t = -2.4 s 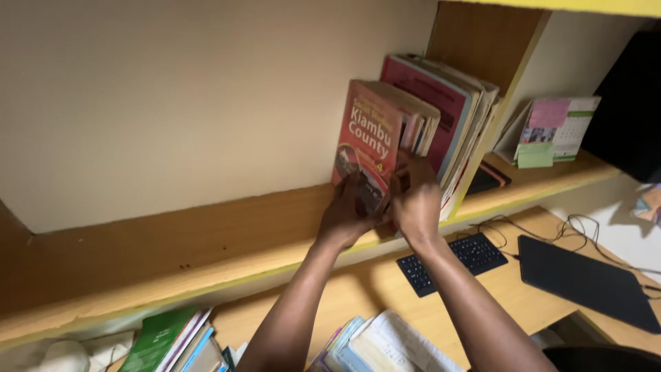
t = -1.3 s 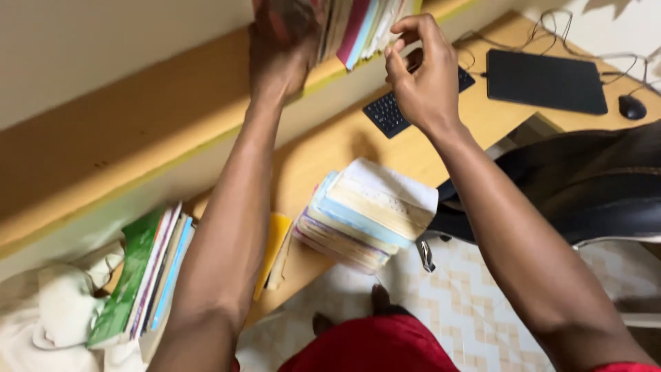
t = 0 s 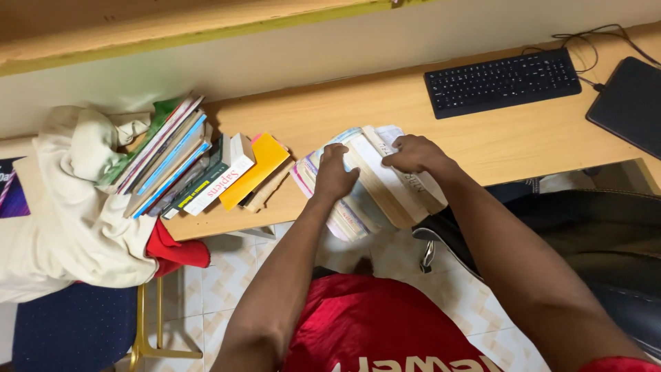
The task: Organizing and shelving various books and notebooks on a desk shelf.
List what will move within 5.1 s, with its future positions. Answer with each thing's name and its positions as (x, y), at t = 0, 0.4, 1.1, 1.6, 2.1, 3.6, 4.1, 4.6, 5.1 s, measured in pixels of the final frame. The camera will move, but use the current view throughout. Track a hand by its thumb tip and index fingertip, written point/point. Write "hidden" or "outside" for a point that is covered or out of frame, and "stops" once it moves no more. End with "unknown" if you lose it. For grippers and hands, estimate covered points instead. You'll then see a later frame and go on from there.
yellow and black Get It Right Physics textbook: (398, 178) (393, 173) (398, 171) (404, 172) (397, 177) (392, 157) (452, 43) outside outside
left hand: (359, 170)/(346, 148) (356, 165)/(344, 148) (355, 164)/(344, 149) (352, 162)/(341, 138) (365, 162)/(346, 145) (385, 99)/(384, 94) outside outside outside
right hand: (384, 165)/(396, 146) (390, 150)/(400, 142) (404, 139)/(412, 140) (381, 173)/(392, 167) (407, 144)/(418, 165) (418, 156)/(412, 120) outside outside outside

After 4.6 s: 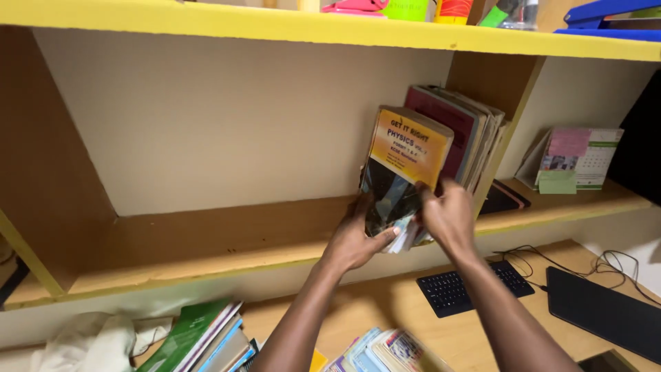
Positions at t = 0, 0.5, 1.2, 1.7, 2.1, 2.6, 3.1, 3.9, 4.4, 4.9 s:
yellow and black Get It Right Physics textbook: (403, 174) (388, 164) (383, 166) (380, 163) (377, 165) (374, 161) (360, 195) stops
green Four Figure Mathematical Tables book: (184, 336) (184, 336) (184, 336) (184, 336) (184, 336) (184, 336) (184, 336) (184, 336) (184, 336) (163, 335)
left hand: (395, 231)/(369, 186) (390, 220)/(359, 181) (395, 220)/(361, 178) (395, 215)/(362, 176) (385, 203)/(362, 180) (388, 207)/(353, 187) (379, 279)/(380, 287) (359, 366)/(352, 363) (224, 331)/(226, 328) (177, 349)/(159, 344)
right hand: (423, 187)/(423, 190) (395, 176)/(406, 165) (396, 179)/(413, 183) (407, 178)/(410, 177) (431, 184)/(428, 178) (434, 193)/(435, 195) (411, 270)/(411, 278) (376, 367)/(386, 347) (320, 339)/(320, 320) (221, 335)/(225, 319)

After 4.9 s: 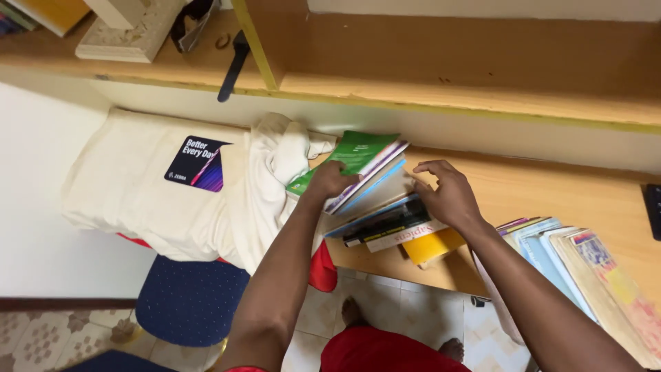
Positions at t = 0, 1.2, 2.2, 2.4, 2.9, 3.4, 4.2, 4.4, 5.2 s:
green Four Figure Mathematical Tables book: (346, 160) (331, 43) outside outside outside outside (268, 34) stops
white Topical Questions Mathematics booklet: hidden (329, 184) (329, 184) (329, 184) (329, 184) (329, 184) (347, 175) (354, 174) (340, 170)
left hand: (359, 177)/(342, 166) (258, 135)/(258, 123) outside outside outside outside/(172, 10) (360, 193)/(342, 182) (357, 195)/(341, 192) (318, 172)/(320, 162)
right hand: (415, 183)/(417, 168) (398, 51)/(403, 28) (249, 99)/(256, 29) (239, 100)/(252, 16) (242, 96)/(265, 3) (278, 64)/outside (381, 166)/(379, 165) (386, 173)/(385, 169) (392, 166)/(405, 144)

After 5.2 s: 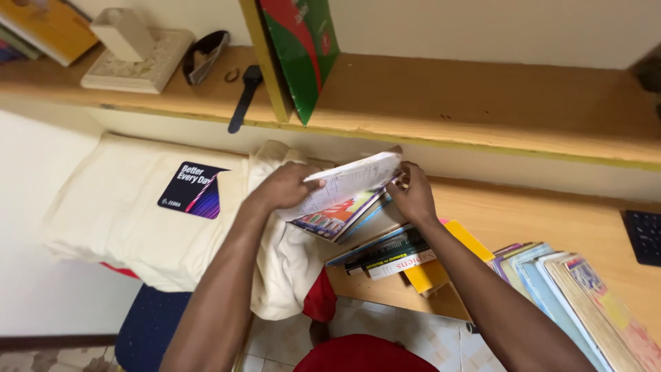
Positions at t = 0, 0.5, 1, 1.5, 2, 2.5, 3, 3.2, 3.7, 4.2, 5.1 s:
white Topical Questions Mathematics booklet: (341, 184) (291, 181) (296, 38) outside outside outside outside outside outside outside outside
left hand: (322, 183)/(324, 175) (252, 177)/(259, 169) (217, 44)/(211, 14) (293, 23)/outside (278, 36)/outside outside outside outside outside outside outside
right hand: (389, 183)/(401, 165) (352, 187)/(353, 172) (352, 90)/(355, 74) (372, 19)/outside (294, 125)/(306, 59) (292, 117)/(309, 42) (283, 124)/(305, 50) (282, 126)/(307, 52) (285, 120)/(297, 51) (290, 119)/(296, 67) (301, 119)/(308, 112)

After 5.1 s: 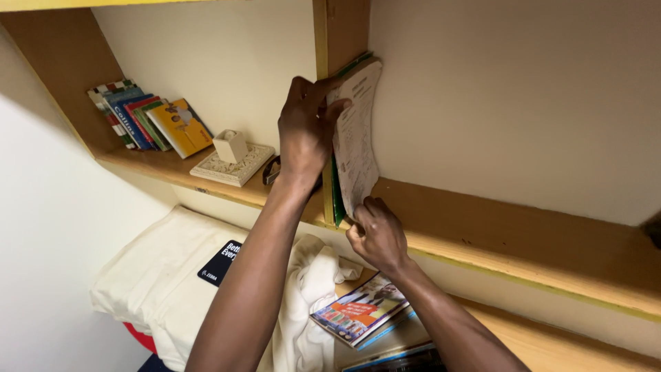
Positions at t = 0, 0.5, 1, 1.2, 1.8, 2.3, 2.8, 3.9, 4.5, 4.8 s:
white Topical Questions Mathematics booklet: (356, 139) (360, 142) (357, 141) (358, 146) (358, 144) (361, 152) (347, 141) (348, 137) stops
left hand: (348, 101)/(339, 79) (359, 105)/(342, 79) (355, 114)/(333, 76) (342, 125)/(308, 98) (341, 133)/(312, 121) (353, 110)/(330, 84) (333, 78)/(318, 75) (338, 89)/(326, 79) (351, 95)/(334, 66) (340, 92)/(332, 77)
right hand: (356, 225)/(362, 220) (345, 223)/(357, 200) (352, 212)/(369, 188) (381, 197)/(391, 181) (373, 194)/(383, 187) (366, 201)/(374, 188) (348, 204)/(359, 170) (336, 222)/(352, 176) (339, 218)/(354, 173) (338, 216)/(351, 177)

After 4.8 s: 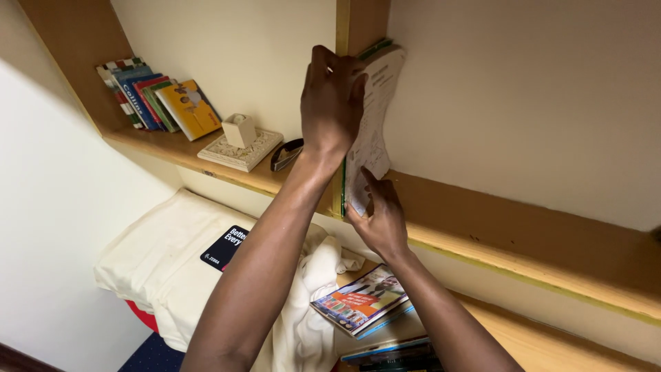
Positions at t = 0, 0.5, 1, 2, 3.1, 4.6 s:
white Topical Questions Mathematics booklet: (371, 126) (371, 128) (372, 127) (370, 123) (367, 128) (372, 159)
left hand: (364, 79)/(358, 64) (372, 81)/(361, 57) (374, 84)/(360, 62) (354, 77)/(340, 49) (370, 96)/(340, 50) (366, 119)/(354, 96)
right hand: (348, 206)/(365, 167) (344, 205)/(364, 167) (344, 204)/(364, 165) (355, 210)/(366, 166) (359, 193)/(384, 162) (399, 144)/(415, 117)

